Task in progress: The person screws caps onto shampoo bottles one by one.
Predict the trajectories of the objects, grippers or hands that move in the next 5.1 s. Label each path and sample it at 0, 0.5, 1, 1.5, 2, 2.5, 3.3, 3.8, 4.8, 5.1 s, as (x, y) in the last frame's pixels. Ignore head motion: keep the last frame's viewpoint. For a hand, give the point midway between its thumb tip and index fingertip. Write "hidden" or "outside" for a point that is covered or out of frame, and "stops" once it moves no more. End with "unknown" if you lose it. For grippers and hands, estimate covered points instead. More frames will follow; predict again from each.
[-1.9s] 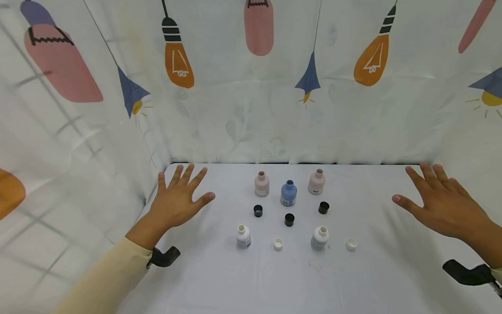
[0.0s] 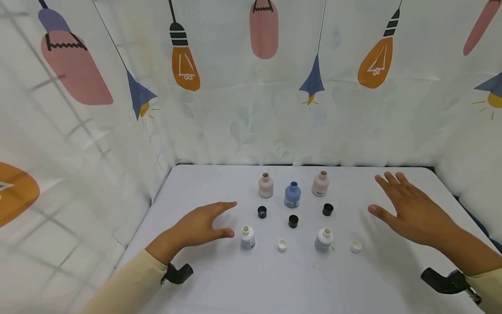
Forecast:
left hand: (227, 221) (229, 226) (235, 232) (238, 236) (240, 239) stops
right hand: (371, 194) (359, 195) (349, 199) (339, 203) (329, 207) (320, 209) (308, 218) (298, 222) (280, 232) (274, 235)

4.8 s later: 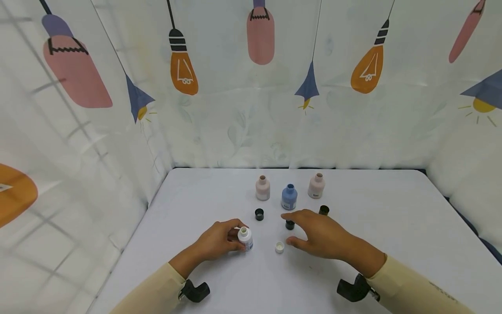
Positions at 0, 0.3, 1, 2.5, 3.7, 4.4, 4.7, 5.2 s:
white bottle cap: (279, 248) (279, 248) (279, 248) (280, 246) (276, 232) (267, 228) (263, 228) (260, 227)
right hand: (277, 232) (272, 236) (268, 245) (270, 254) (266, 237) (257, 233) (255, 232) (251, 232)

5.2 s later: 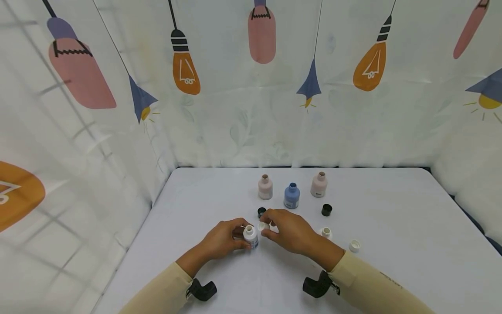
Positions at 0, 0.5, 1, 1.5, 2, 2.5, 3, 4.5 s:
white bottle cap: (262, 226) (259, 226) (258, 227) (256, 226) (251, 225) stops
right hand: (254, 231) (250, 231) (248, 231) (246, 230) (242, 229) (238, 230) stops

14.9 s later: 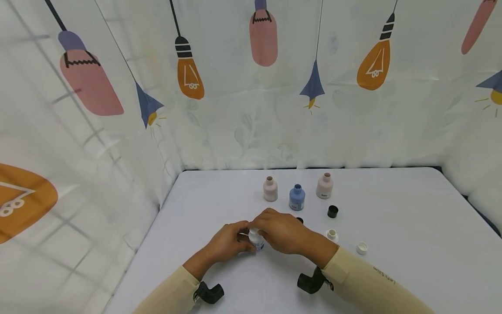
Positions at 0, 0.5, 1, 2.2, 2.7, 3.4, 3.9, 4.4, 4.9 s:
white shampoo bottle: (256, 240) (257, 240) (257, 240) (246, 232) (235, 224) (226, 219) (220, 215) (215, 213) (213, 212)
white bottle cap: (254, 230) (254, 230) (254, 231) (244, 221) (233, 214) (224, 209) (218, 206) (211, 203) (209, 204)
left hand: (250, 242) (250, 243) (250, 243) (239, 235) (228, 228) (217, 222) (211, 219) (205, 216) (203, 215)
right hand: (246, 233) (245, 234) (246, 234) (263, 226) (275, 223) (292, 220) (302, 219) (313, 218) (321, 219)

